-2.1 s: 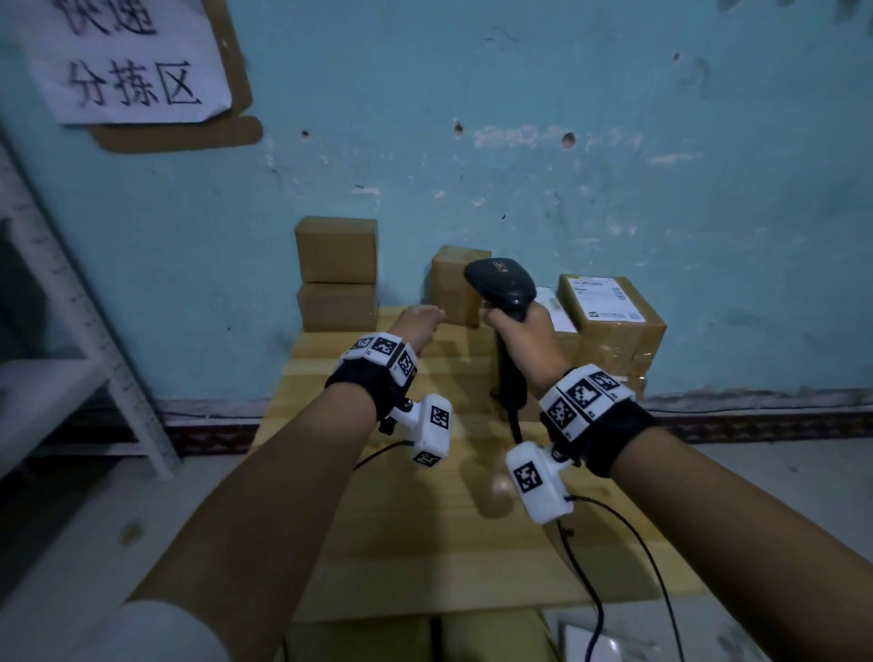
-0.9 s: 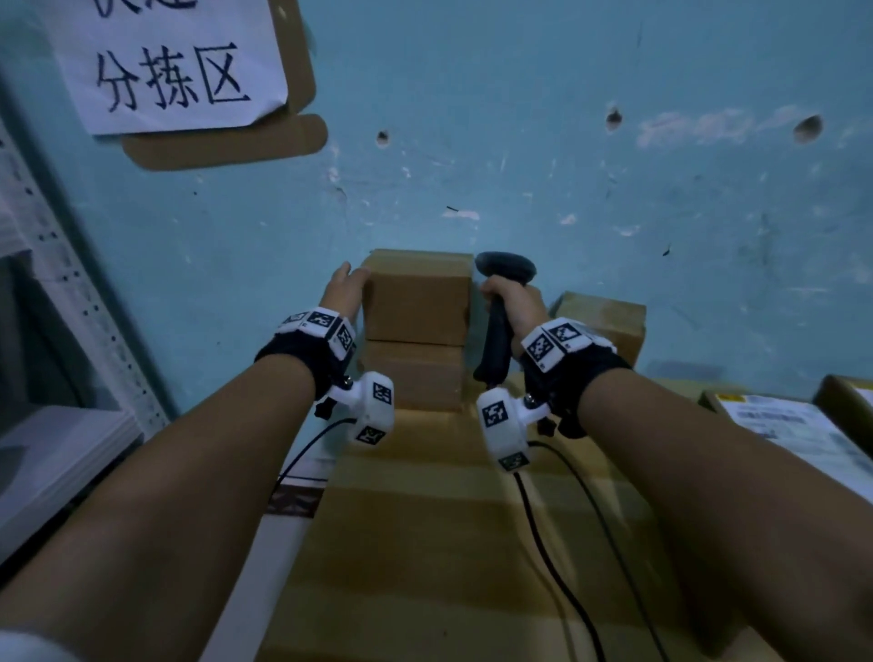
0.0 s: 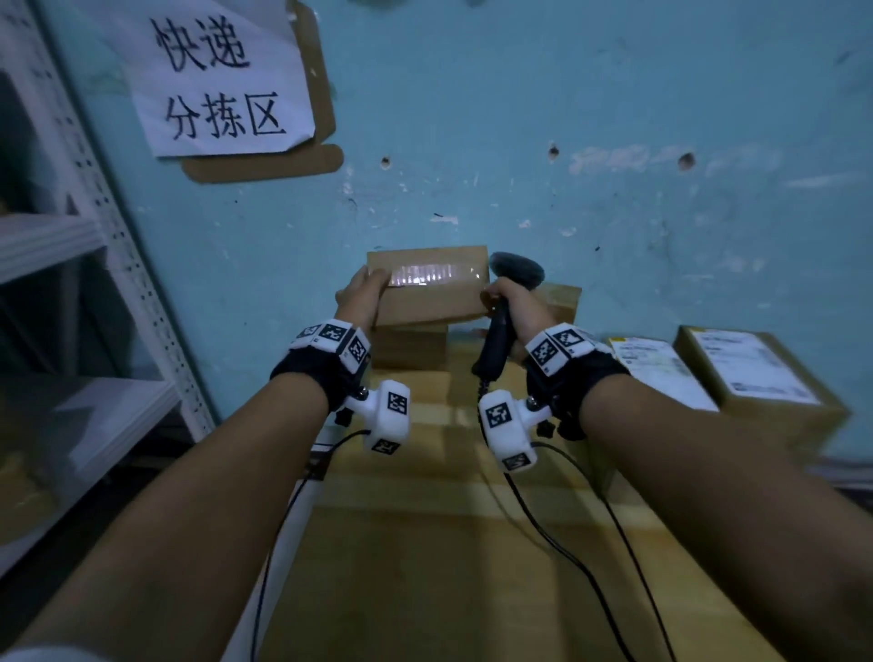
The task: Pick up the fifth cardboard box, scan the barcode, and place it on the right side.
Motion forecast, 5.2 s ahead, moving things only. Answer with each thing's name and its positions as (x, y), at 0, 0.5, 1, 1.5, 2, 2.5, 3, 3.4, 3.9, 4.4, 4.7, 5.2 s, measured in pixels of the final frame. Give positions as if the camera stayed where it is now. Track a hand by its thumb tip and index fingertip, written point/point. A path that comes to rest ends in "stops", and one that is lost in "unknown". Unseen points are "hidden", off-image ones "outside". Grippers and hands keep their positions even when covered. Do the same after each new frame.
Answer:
black handheld barcode scanner: (506, 300) (578, 385) (577, 402) (563, 432) (563, 435) (570, 438) (564, 445) (567, 444) (551, 465) (549, 463) (527, 476) (519, 478)
cardboard box with shipping label: (428, 285) (475, 387) (473, 405) (472, 420) (474, 430) (469, 461) (469, 458) (480, 440) (473, 463) (468, 465) (463, 462) (457, 463)
left hand: (387, 270)/(382, 274) (391, 307)/(399, 335) (407, 394)/(386, 345) (420, 380)/(409, 383) (441, 396)/(422, 395) (423, 410)/(420, 416) (442, 415)/(430, 438) (459, 459)/(444, 429) (461, 495)/(426, 416) stops
right hand: (477, 292)/(482, 296) (542, 355)/(540, 360) (540, 375)/(538, 374) (525, 407)/(521, 410) (529, 403)/(525, 415) (534, 405)/(519, 416) (526, 425)/(519, 428) (536, 418)/(535, 420) (511, 447)/(505, 441) (522, 449)/(516, 454) (501, 481)/(498, 487) (485, 491)/(482, 491)

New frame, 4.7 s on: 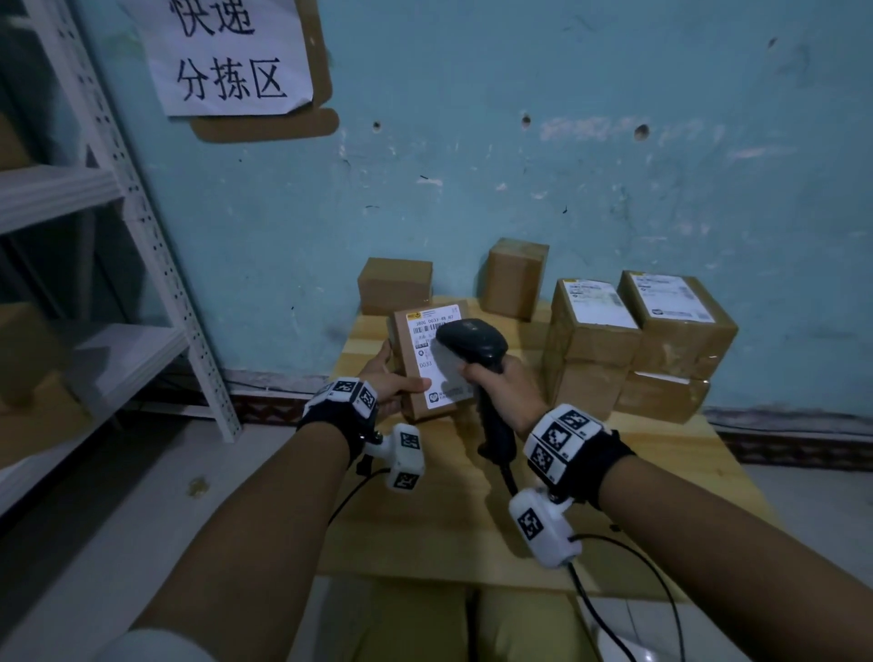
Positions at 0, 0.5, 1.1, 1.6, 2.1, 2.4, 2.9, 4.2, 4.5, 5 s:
black handheld barcode scanner: (480, 366) (474, 368) (474, 371) (483, 380) (483, 374) (501, 351) (551, 311) (533, 373) (524, 368) (531, 356)
cardboard box with shipping label: (432, 359) (428, 359) (425, 359) (429, 359) (428, 360) (435, 347) (483, 292) (502, 356) (496, 355) (499, 363)
left hand: (427, 393)/(410, 342) (431, 393)/(412, 340) (432, 392)/(412, 338) (432, 393)/(411, 338) (431, 392)/(407, 341) (430, 359)/(414, 344) (470, 275)/(475, 296) (497, 352)/(511, 361) (497, 357)/(507, 372) (495, 359)/(509, 370)
right hand: (460, 371)/(458, 373) (447, 376)/(446, 379) (451, 383)/(458, 390) (459, 389)/(464, 394) (458, 381)/(462, 382) (474, 357)/(474, 346) (521, 312)/(525, 301) (499, 377)/(516, 364) (495, 375)/(517, 352) (506, 358)/(511, 347)

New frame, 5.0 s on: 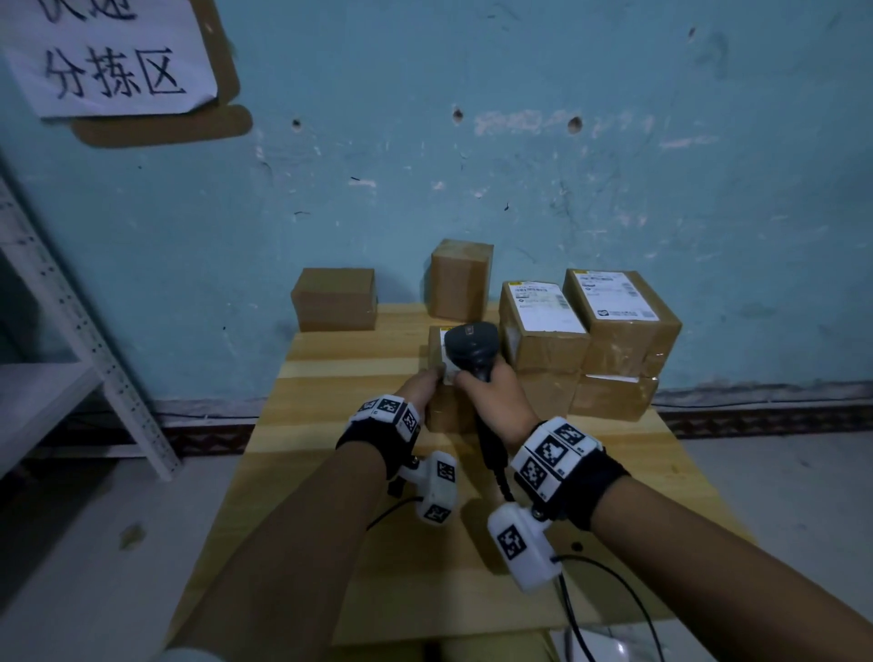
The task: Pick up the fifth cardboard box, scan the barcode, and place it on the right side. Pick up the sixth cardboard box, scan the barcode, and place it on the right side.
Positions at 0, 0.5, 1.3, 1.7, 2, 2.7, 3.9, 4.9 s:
black handheld barcode scanner: (477, 371) (464, 331) (460, 343) (460, 343) (462, 345) (459, 345) (475, 311) (474, 319)
cardboard box with shipping label: (460, 280) (460, 280) (460, 280) (453, 263) (450, 267) (399, 240) hidden hidden
left hand: (442, 374)/(457, 385) (434, 360)/(437, 380) (426, 280)/(433, 241) (440, 284)/(454, 245) (447, 257)/(448, 243) (395, 264)/(344, 213) (364, 365)/(370, 292) (368, 312)/(378, 312)
right hand: (450, 376)/(455, 363) (442, 332)/(447, 338) (437, 347)/(443, 344) (441, 350)/(444, 348) (442, 348)/(444, 351) (435, 347)/(443, 338) (433, 279)/(461, 296) (439, 323)/(482, 310)

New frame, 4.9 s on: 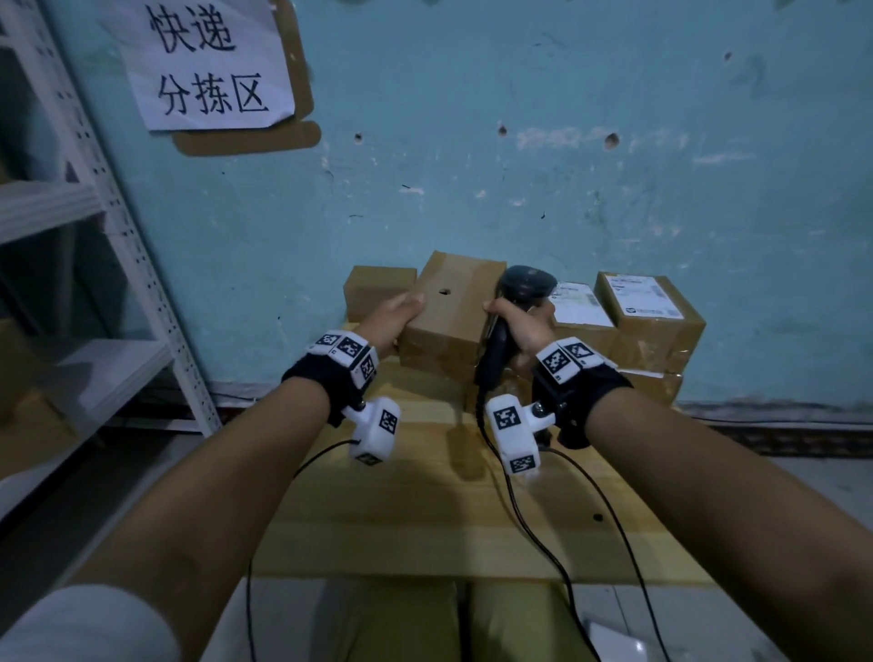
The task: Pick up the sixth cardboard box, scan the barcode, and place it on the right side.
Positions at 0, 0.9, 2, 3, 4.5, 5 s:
black handheld barcode scanner: (513, 308) (512, 307) (511, 316) (499, 328) (505, 331) (510, 324)
cardboard box with shipping label: (452, 311) (441, 302) (435, 326) (422, 305) (427, 306) (423, 321)
left hand: (421, 297)/(428, 300) (450, 302)/(403, 276) (432, 331)/(389, 263) (404, 306)/(368, 278) (391, 286)/(373, 305) (392, 302)/(376, 325)
right hand: (483, 310)/(519, 302) (480, 307)/(509, 292) (483, 327)/(482, 307) (479, 333)/(482, 323) (477, 323)/(491, 309) (475, 314)/(493, 307)

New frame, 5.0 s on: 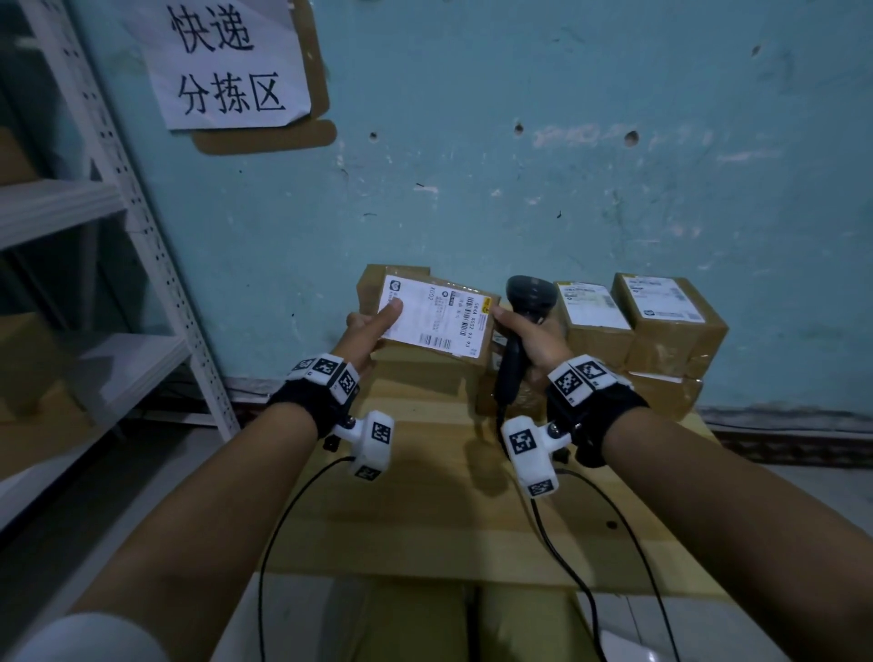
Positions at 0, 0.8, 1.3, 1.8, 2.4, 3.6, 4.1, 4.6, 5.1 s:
black handheld barcode scanner: (524, 325) (517, 314) (526, 310) (526, 308) (522, 307) (474, 323) (471, 324) (470, 328) (465, 336)
cardboard box with shipping label: (435, 321) (439, 308) (457, 315) (454, 323) (448, 320) (427, 305) (429, 311) (421, 311) (420, 314)
left hand: (405, 302)/(388, 324) (430, 344)/(395, 308) (427, 340)/(407, 328) (455, 374)/(406, 331) (442, 361)/(407, 329) (433, 342)/(389, 315) (434, 349)/(391, 320) (428, 351)/(383, 322) (426, 354)/(380, 325)
right hand: (488, 315)/(507, 307) (486, 310)/(495, 301) (501, 299)/(512, 292) (502, 295)/(516, 283) (497, 297)/(502, 288) (442, 322)/(449, 335) (444, 329)/(446, 338) (440, 332)/(447, 342) (436, 340)/(443, 350)

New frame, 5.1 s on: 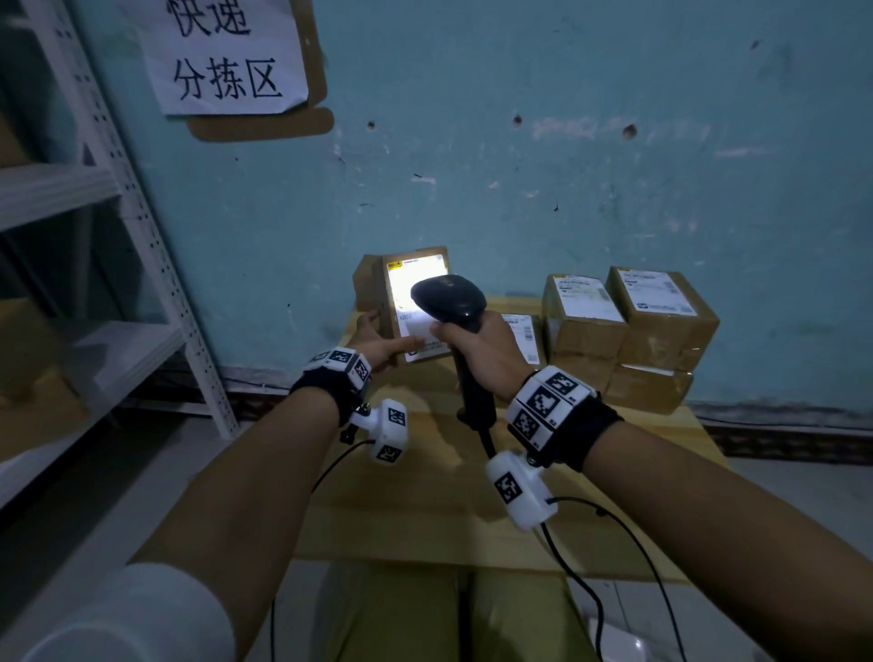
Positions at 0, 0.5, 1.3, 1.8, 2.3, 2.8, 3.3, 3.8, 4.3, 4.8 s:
black handheld barcode scanner: (460, 325) (457, 321) (453, 324) (457, 322) (458, 317) (466, 333) (458, 346) (461, 347) (489, 320) (544, 306)
cardboard box with shipping label: (416, 304) (416, 304) (411, 308) (412, 311) (407, 305) (379, 302) (381, 305) (374, 305) (392, 289) (488, 300)
left hand: (421, 344)/(376, 315) (420, 344)/(375, 314) (414, 346)/(373, 320) (419, 350)/(378, 325) (406, 334)/(376, 310) (358, 321)/(350, 290) (362, 323)/(354, 286) (353, 327)/(345, 289) (378, 299)/(370, 299) (491, 272)/(482, 305)
right hand: (431, 328)/(438, 338) (430, 326)/(434, 334) (426, 330)/(437, 340) (428, 326)/(439, 339) (432, 321)/(435, 327) (438, 352)/(440, 331) (449, 371)/(462, 362) (450, 371)/(453, 352) (473, 332)/(472, 322) (513, 310)/(518, 296)

